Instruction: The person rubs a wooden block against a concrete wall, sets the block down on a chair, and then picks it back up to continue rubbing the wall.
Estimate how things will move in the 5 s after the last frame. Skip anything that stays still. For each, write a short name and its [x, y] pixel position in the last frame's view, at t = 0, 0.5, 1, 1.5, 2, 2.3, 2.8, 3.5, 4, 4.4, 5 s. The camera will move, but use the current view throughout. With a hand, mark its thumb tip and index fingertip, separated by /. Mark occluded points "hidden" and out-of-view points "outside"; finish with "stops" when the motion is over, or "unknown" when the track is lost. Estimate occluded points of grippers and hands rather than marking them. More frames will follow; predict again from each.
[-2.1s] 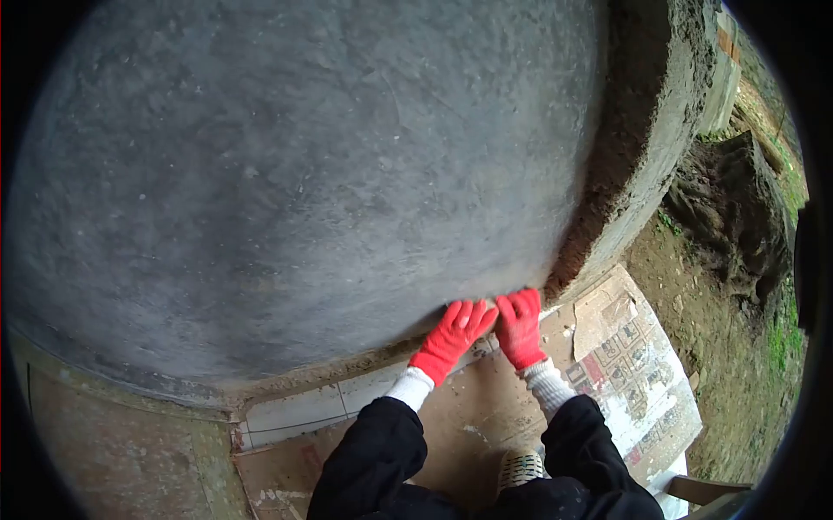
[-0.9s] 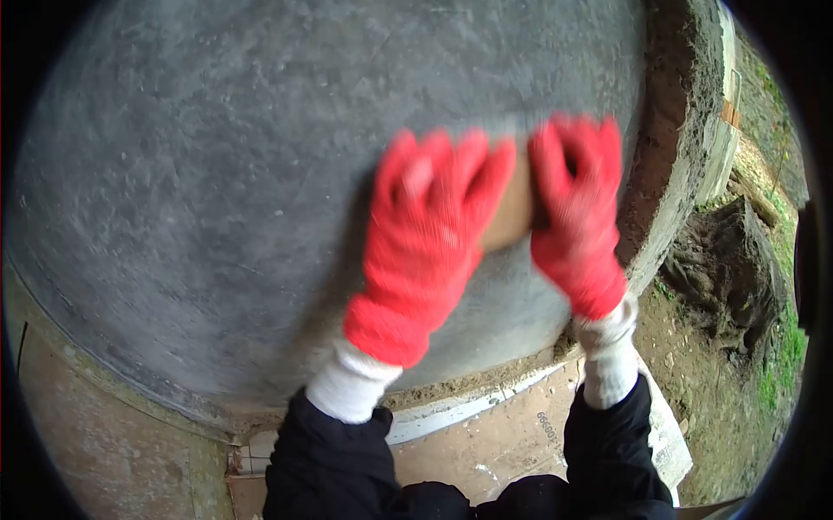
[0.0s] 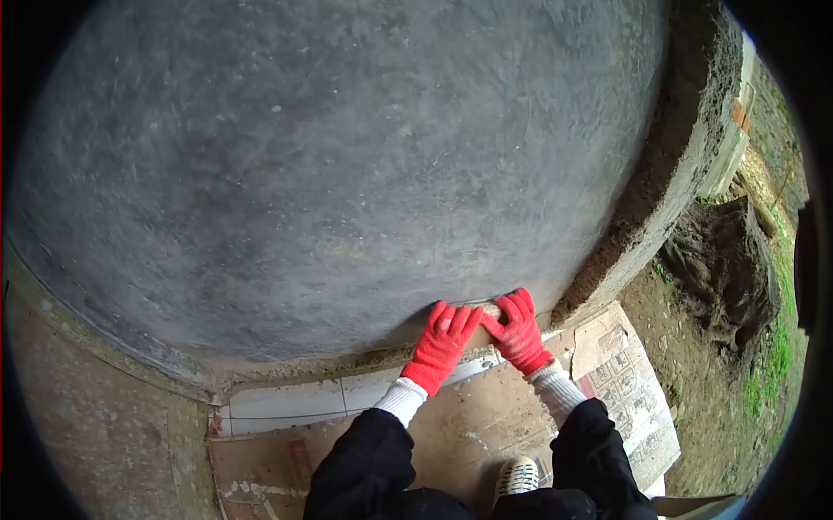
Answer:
wooden block wrapped in sandpaper: [483, 316] [490, 293] [483, 284] [464, 208] [433, 228] [399, 76] [380, 126] [413, 226] [433, 285] [431, 331] [411, 242]
left hand: [459, 319]/[479, 300] [458, 297]/[484, 280] [457, 295]/[477, 283] [430, 239]/[458, 210] [405, 244]/[433, 213] [388, 119]/[385, 9] [348, 151]/[359, 94] [390, 261]/[400, 236] [416, 313]/[413, 295] [412, 340]/[421, 325] [386, 261]/[395, 236]
right hand: [483, 312]/[491, 297] [490, 292]/[493, 274] [477, 292]/[505, 267] [471, 226]/[477, 200] [453, 240]/[452, 199] [459, 133]/[432, 50] [443, 144]/[394, 108] [409, 259]/[455, 213] [428, 304]/[459, 276] [430, 338]/[447, 314] [434, 253]/[428, 228]

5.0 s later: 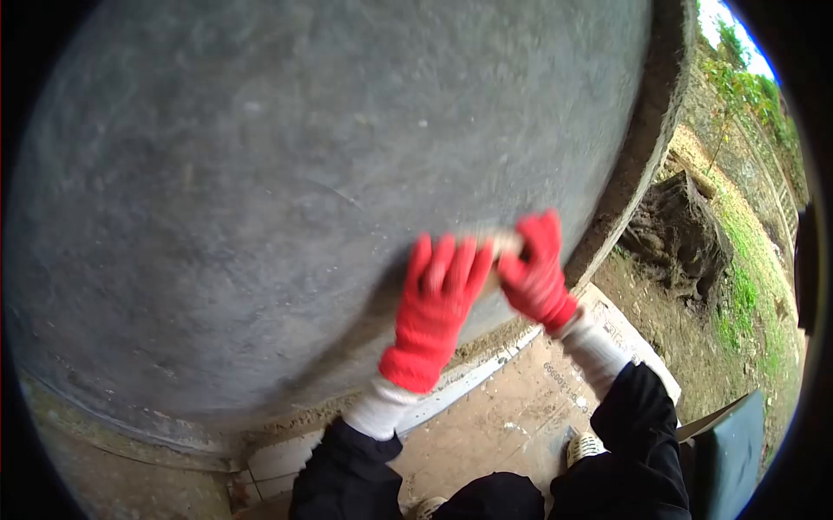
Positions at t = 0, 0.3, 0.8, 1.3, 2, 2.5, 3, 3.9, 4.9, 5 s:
wooden block wrapped in sandpaper: [484, 252] [470, 226] [458, 302] [449, 299] [445, 337] [449, 313] [440, 324] [439, 307] [435, 290] [427, 202]
left hand: [460, 273]/[483, 247] [446, 248]/[474, 208] [429, 320]/[451, 287] [416, 314]/[439, 285] [435, 357]/[436, 327] [454, 353]/[453, 332] [448, 370]/[441, 347] [448, 405]/[430, 384] [427, 329]/[406, 288] [432, 267]/[411, 191]
right hand: [496, 260]/[498, 238] [491, 225]/[505, 193] [466, 294]/[476, 266] [460, 292]/[456, 269] [444, 334]/[456, 310] [452, 317]/[460, 298] [442, 332]/[462, 304] [447, 323]/[461, 302] [426, 306]/[435, 273] [424, 242]/[424, 191]

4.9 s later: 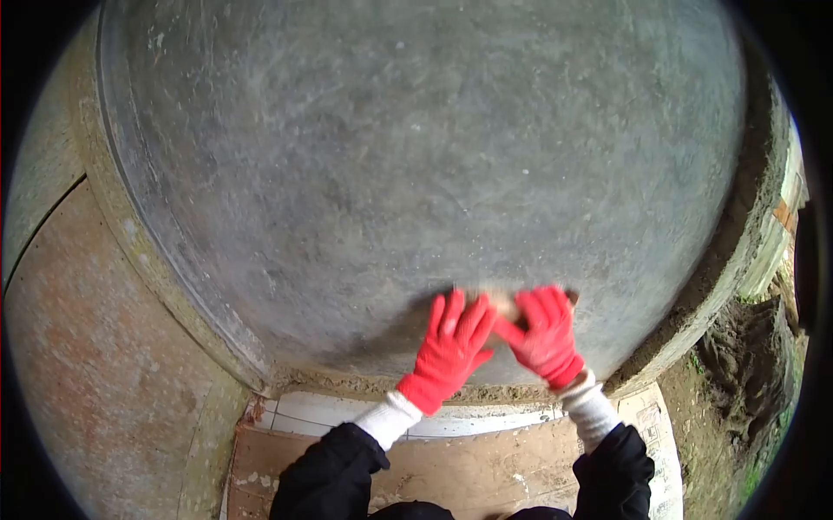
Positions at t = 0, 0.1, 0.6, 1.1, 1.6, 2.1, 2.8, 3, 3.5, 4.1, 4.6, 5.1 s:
wooden block wrapped in sandpaper: [508, 308] [517, 229] [490, 327] [484, 347] [475, 311] [465, 300] [451, 357] [443, 315] [433, 296] [413, 272] [389, 264] [378, 322]
left hand: [490, 341]/[487, 298] [509, 282]/[507, 215] [460, 331]/[475, 310] [462, 347]/[480, 332] [449, 337]/[468, 309] [432, 400]/[420, 366] [449, 406]/[435, 373] [443, 366]/[438, 329] [418, 316]/[422, 294] [404, 290]/[408, 262] [380, 281]/[386, 261] [370, 335]/[367, 319]
right hand: [496, 317]/[511, 292] [508, 259]/[514, 217] [471, 328]/[489, 305] [469, 346]/[486, 328] [470, 322]/[473, 304] [467, 318]/[471, 304] [444, 360]/[453, 335] [434, 332]/[442, 301] [425, 317]/[424, 289] [403, 298]/[399, 266] [373, 287]/[392, 262] [366, 338]/[369, 314]

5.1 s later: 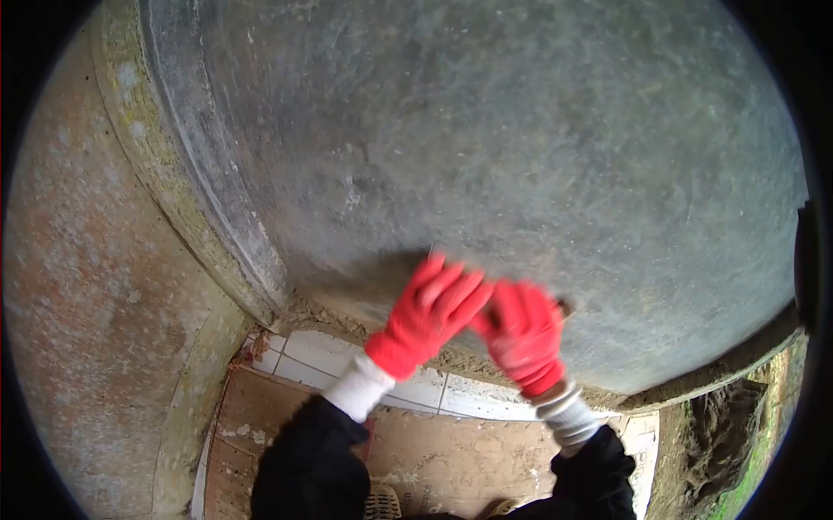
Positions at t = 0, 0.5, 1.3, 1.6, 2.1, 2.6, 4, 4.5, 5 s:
wooden block wrapped in sandpaper: [495, 294] [421, 328] [373, 121] [387, 305] [308, 180] [302, 91] [711, 328] [653, 364] [624, 370]
left hand: [469, 304]/[485, 287] [408, 340]/[402, 310] [341, 357]/[331, 360] [373, 376]/[363, 377] [367, 383]/[350, 369] [340, 362]/[298, 331] [696, 348]/[728, 342] [657, 363]/[672, 373] [629, 372]/[640, 381]
right hand: [471, 310]/[491, 281] [421, 336]/[430, 314] [398, 174]/[361, 120] [386, 303]/[372, 279] [336, 203]/[297, 176] [310, 163]/[275, 127] [636, 461]/[661, 441] [628, 473]/[638, 451] [644, 463]/[641, 454]

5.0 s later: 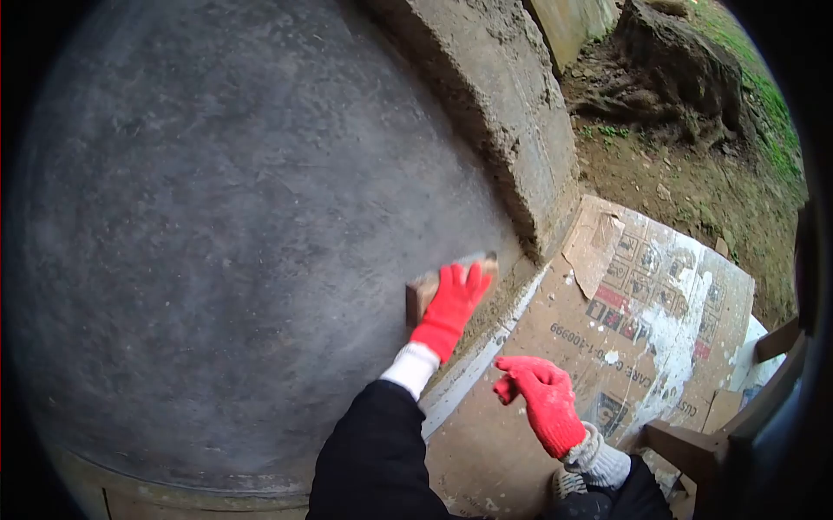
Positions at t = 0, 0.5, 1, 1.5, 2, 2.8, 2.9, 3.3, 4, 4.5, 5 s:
wooden block wrapped in sandpaper: [450, 286] [442, 257] [392, 188] [368, 182] [342, 213] [394, 293] [411, 328] [329, 305] [371, 353] [246, 322] [273, 316]
left hand: [458, 278]/[483, 261] [445, 255]/[470, 231] [410, 199]/[426, 161] [403, 198]/[411, 154] [369, 229]/[385, 190] [397, 294]/[421, 272] [412, 323]/[442, 307] [343, 314]/[343, 293] [368, 351]/[380, 334] [274, 331]/[245, 317] [307, 332]/[292, 313]
right hand: [510, 368]/[496, 363] [522, 348]/[505, 346] [536, 338]/[518, 337] [532, 342]/[517, 341] [530, 342]/[516, 344] [512, 363]/[499, 365] [513, 369]/[500, 371] [501, 371]/[491, 375] [454, 369]/[450, 340] [279, 206]/[262, 171] [293, 194]/[293, 153]

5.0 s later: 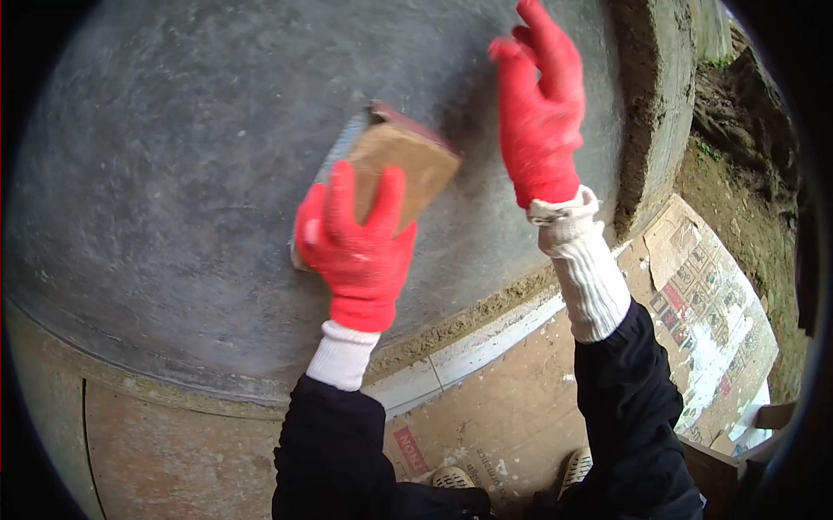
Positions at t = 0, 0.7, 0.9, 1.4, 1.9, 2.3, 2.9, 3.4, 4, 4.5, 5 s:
wooden block wrapped in sandpaper: [377, 188] [456, 268] [455, 264] [458, 226] [484, 218] [538, 215] [560, 234] [574, 194] [551, 234] [572, 204] [580, 140]
left hand: [409, 221]/[413, 188] [459, 269]/[486, 254] [461, 269]/[484, 249] [462, 236]/[493, 211] [490, 212]/[521, 186] [542, 208]/[563, 196] [564, 226]/[592, 219] [571, 191]/[605, 182] [554, 230]/[578, 218] [569, 208]/[602, 197] [582, 154]/[616, 137]
right hand: [495, 45]/[518, 5] [534, 127]/[554, 93] [529, 187]/[538, 153] [555, 194]/[545, 153] [644, 114]/[668, 68] [739, 104]/[746, 82] unknown

